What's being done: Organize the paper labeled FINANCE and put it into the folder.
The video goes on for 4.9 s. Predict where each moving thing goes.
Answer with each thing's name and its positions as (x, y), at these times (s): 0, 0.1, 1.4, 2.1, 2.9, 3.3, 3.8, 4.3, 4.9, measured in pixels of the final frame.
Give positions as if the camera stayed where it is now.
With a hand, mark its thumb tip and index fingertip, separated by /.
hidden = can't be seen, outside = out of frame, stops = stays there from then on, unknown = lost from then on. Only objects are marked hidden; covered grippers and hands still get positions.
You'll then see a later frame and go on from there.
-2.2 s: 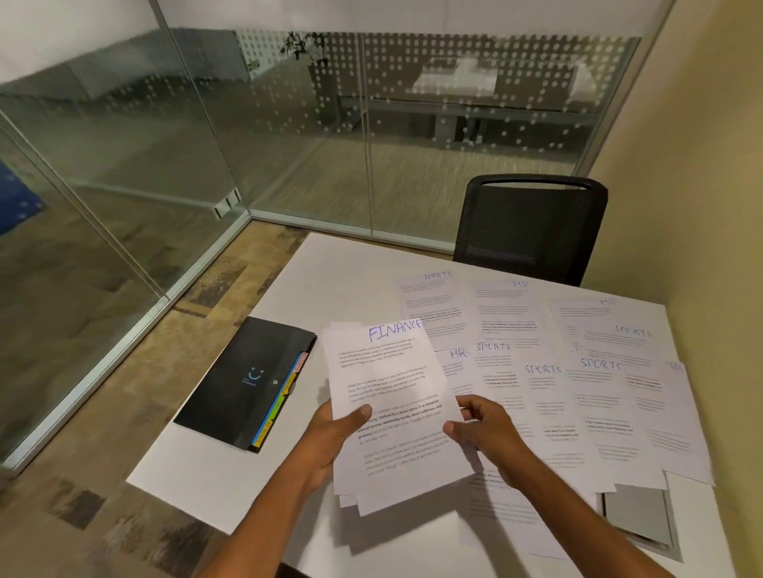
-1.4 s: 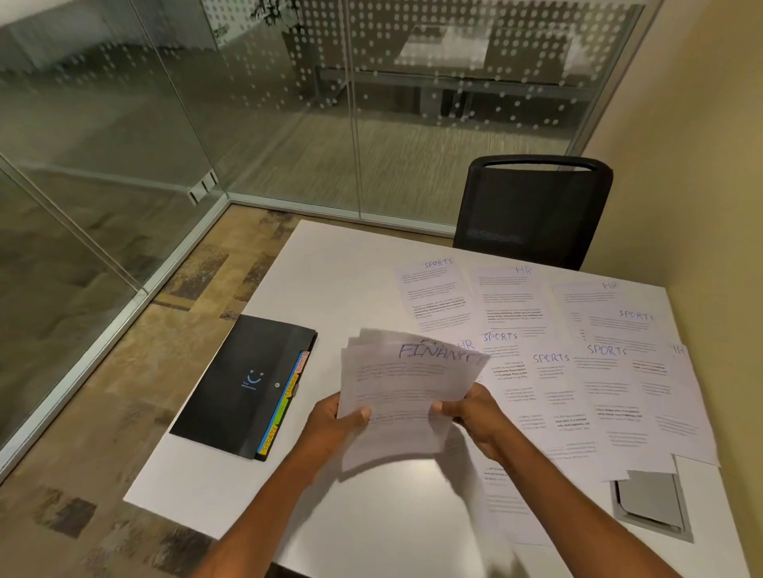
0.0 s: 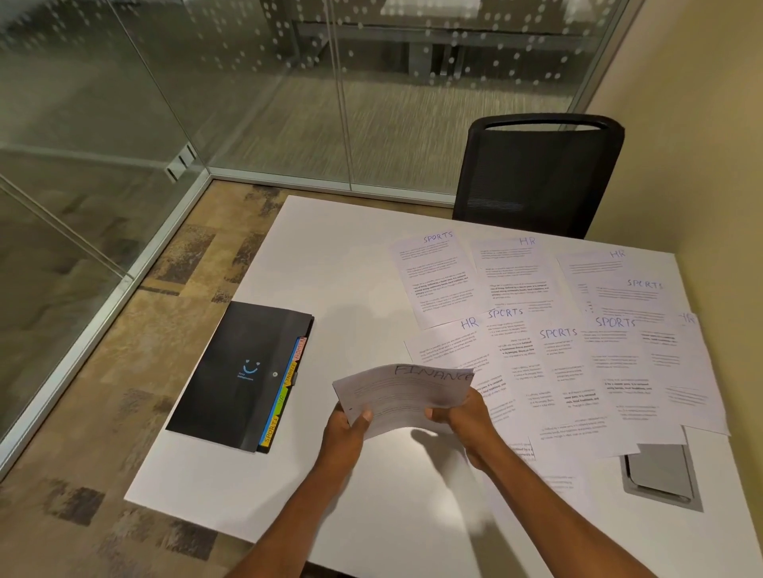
FINANCE paper stack: (403, 398) (403, 398) (382, 386) (374, 377) (381, 376) (379, 376) (371, 367) (337, 351) (296, 367)
black expanding folder: (241, 375) (241, 375) (241, 375) (240, 368) (244, 363) (246, 364) (260, 363) (261, 359) (260, 356)
left hand: (369, 414)/(365, 397) (368, 415)/(364, 397) (280, 397)/(247, 367) (258, 380)/(253, 362) (265, 370)/(245, 354) (255, 380)/(240, 352) (243, 368)/(243, 345) (236, 369)/(245, 346) (242, 371)/(252, 349)
right hand: (431, 419)/(430, 391) (433, 421)/(429, 394) (409, 403)/(410, 391) (398, 393)/(401, 383) (408, 392)/(410, 382) (406, 392)/(410, 385) (401, 386)/(404, 379) (367, 369)/(370, 353) (330, 388)/(329, 379)

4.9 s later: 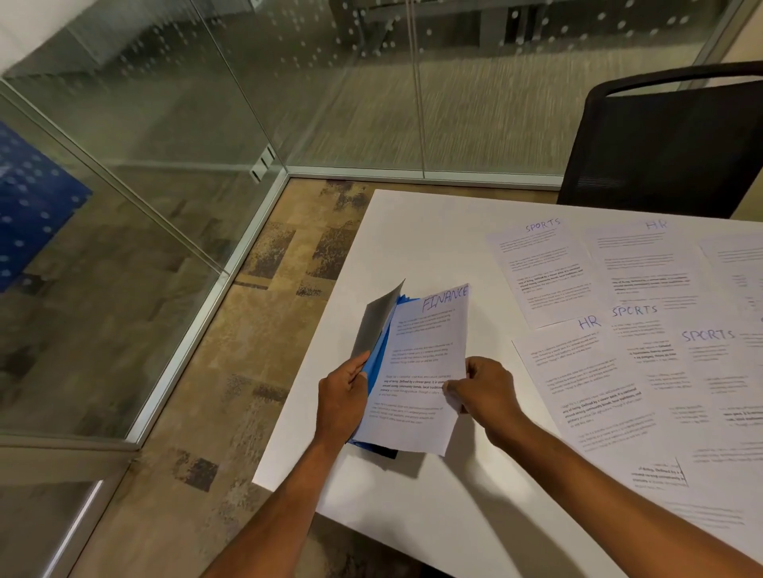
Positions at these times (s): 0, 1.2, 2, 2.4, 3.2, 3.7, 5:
FINANCE paper stack: (417, 372) (406, 386) (390, 383) (394, 378) (387, 387) (387, 389) (410, 366)
black expanding folder: (374, 358) (375, 372) (391, 383) (395, 386) (394, 391) (394, 392) (385, 364)
left hand: (362, 373)/(371, 352) (361, 381)/(366, 359) (356, 383)/(363, 361) (354, 387)/(361, 363) (354, 388)/(359, 367) (355, 389)/(361, 367) (395, 371)/(390, 356)
right hand: (455, 395)/(452, 386) (435, 395)/(428, 384) (400, 398)/(397, 393) (395, 411)/(375, 396) (403, 410)/(390, 399) (408, 411)/(402, 404) (430, 387)/(430, 375)

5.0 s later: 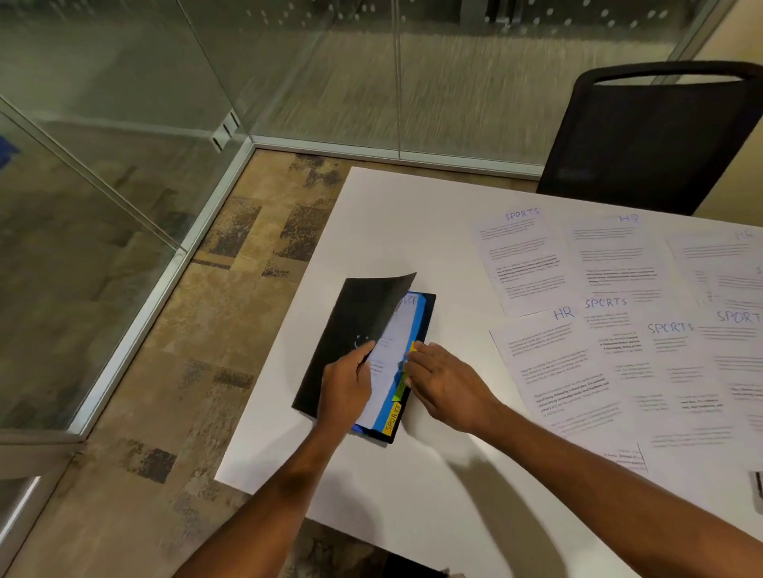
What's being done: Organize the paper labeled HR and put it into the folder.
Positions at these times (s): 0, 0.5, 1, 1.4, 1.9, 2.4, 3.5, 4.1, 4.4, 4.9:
black expanding folder: (361, 354) (353, 338) (351, 336) (349, 326) stops
HR sheet: (558, 377) (558, 377) (558, 377) (558, 377) (558, 377) (563, 383) (559, 380) (588, 388) (593, 385) (561, 350)
left hand: (373, 363)/(368, 347) (391, 353)/(386, 341) (393, 355)/(392, 344) (428, 365)/(439, 364) (510, 403)/(500, 394) (570, 424)/(548, 414) (567, 415)/(558, 400) (583, 402)/(571, 379) (592, 393)/(583, 368) (561, 359)/(556, 339)
right hand: (410, 380)/(410, 367) (447, 374)/(444, 373) (461, 384)/(462, 390) (506, 380)/(505, 379) (596, 403)/(596, 385) (621, 434)/(638, 424) (631, 425)/(630, 407) (660, 418)/(663, 406) (668, 421)/(670, 408) (662, 301)/(672, 301)

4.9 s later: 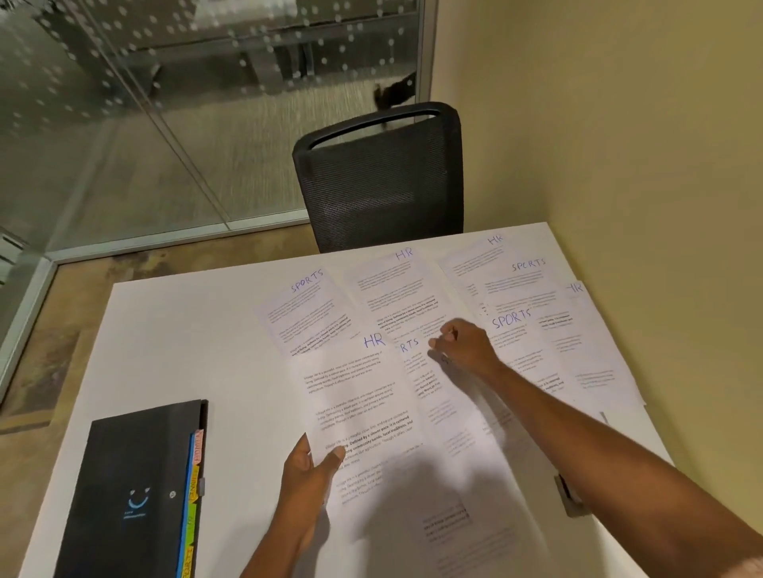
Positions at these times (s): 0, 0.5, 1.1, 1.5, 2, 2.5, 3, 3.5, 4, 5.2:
HR sheet: (361, 427) (355, 400) (354, 395) (361, 401) (364, 430) (321, 395) hidden hidden hidden hidden
HR sheet: (401, 296) (401, 296) (409, 280) (434, 249) (433, 318) (404, 425) (413, 433) (420, 418) (418, 415) (353, 440)
SPORTS sheet: (536, 358) (536, 358) (536, 358) (536, 358) (536, 358) (536, 358) (536, 358) (536, 358) (524, 373) (476, 392)
SPORTS sheet: (495, 411) (495, 411) (495, 411) (495, 411) (495, 411) (495, 411) (495, 411) (495, 411) (495, 411) (457, 421)
left hand: (343, 454)/(338, 428) (337, 418)/(329, 393) (333, 412)/(326, 387) (334, 421)/(331, 397) (339, 438)/(338, 410) (353, 459)/(360, 424) (376, 441)/(382, 416) (392, 430)/(391, 401) (390, 426)/(388, 397) (326, 461)/(323, 430)
right hand: (430, 341)/(443, 335) (409, 309)/(440, 287) (438, 282)/(443, 277) (468, 253)/(473, 245) (476, 329)/(481, 317) (450, 412)/(451, 390) (457, 434)/(462, 397) (485, 377)/(510, 349) (484, 393)/(518, 353) (425, 388)/(459, 355)

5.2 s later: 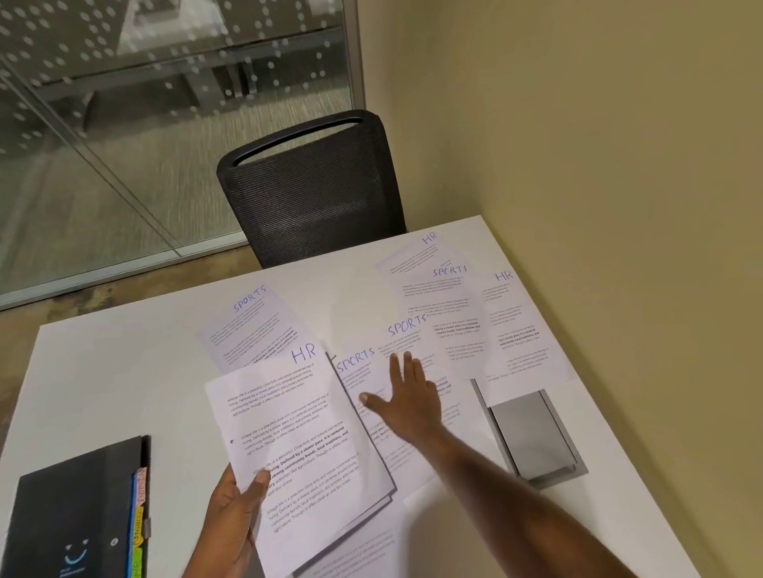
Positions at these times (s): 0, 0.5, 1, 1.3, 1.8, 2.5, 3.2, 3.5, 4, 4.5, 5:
HR sheet: (300, 453) (302, 453) (306, 450) (318, 445) (328, 430) (337, 429) (344, 427) (350, 427) (353, 424) (350, 425) (320, 439)
HR sheet: (520, 334) (520, 334) (520, 334) (483, 348) (484, 345) (484, 339) (482, 337) (483, 335) (495, 335) (507, 304) (406, 373)
SPORTS sheet: (432, 387) (414, 396) stops
SPORTS sheet: (384, 417) (369, 426) (363, 394) (363, 394) hidden hidden hidden hidden hidden hidden hidden
SPORTS sheet: (446, 315) (432, 325) (414, 325) stops
left hand: (269, 479)/(265, 447) (271, 480)/(268, 449) (274, 477)/(271, 445) (284, 470)/(281, 439) (297, 451)/(295, 422) (306, 451)/(306, 423) (313, 447)/(308, 422) (321, 447)/(316, 423) (321, 447)/(318, 422) (317, 448)/(315, 418) (310, 447)/(308, 417)
right hand: (369, 390)/(403, 352) (396, 399)/(433, 357) (420, 372)/(461, 345) (475, 353)/(518, 336) (476, 359)/(518, 335) (478, 350)/(511, 320) (459, 318)/(486, 290) (460, 320)/(489, 299) (503, 312)/(506, 295) (519, 269)/(524, 248) (431, 333)/(437, 316)

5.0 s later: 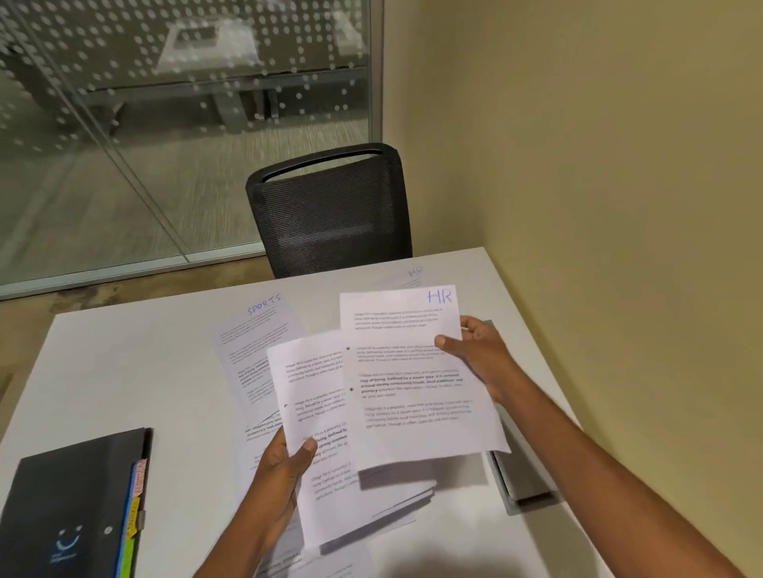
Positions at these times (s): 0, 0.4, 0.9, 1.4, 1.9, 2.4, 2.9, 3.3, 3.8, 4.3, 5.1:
HR sheet: (324, 439) (282, 403) hidden hidden hidden hidden hidden hidden hidden hidden hidden
HR sheet: (415, 377) (362, 429) (347, 430) (349, 413) (341, 392) (342, 386) (341, 387) (338, 391) (324, 412) (237, 422) hidden
HR sheet: (399, 279) (399, 279) (399, 279) (399, 279) (399, 279) (397, 286) (423, 282) (442, 276) (432, 293) (357, 433) (375, 518)
left hand: (315, 446)/(315, 418) (305, 449)/(307, 417) (314, 441)/(313, 412) (316, 427)/(315, 399) (312, 410)/(305, 391) (312, 402)/(304, 386) (313, 407)/(308, 385) (308, 412)/(307, 386) (291, 433)/(290, 403) (283, 471)/(283, 431) (315, 514)/(332, 489)
right hand: (436, 347)/(442, 332) (387, 381)/(390, 365) (364, 397)/(368, 370) (413, 328)/(426, 326) (420, 288)/(447, 282) (407, 291)/(431, 280) (437, 281)/(441, 276) (449, 248)/(454, 248) (449, 242)/(446, 232) (383, 347)/(383, 340) (400, 455)/(397, 424)

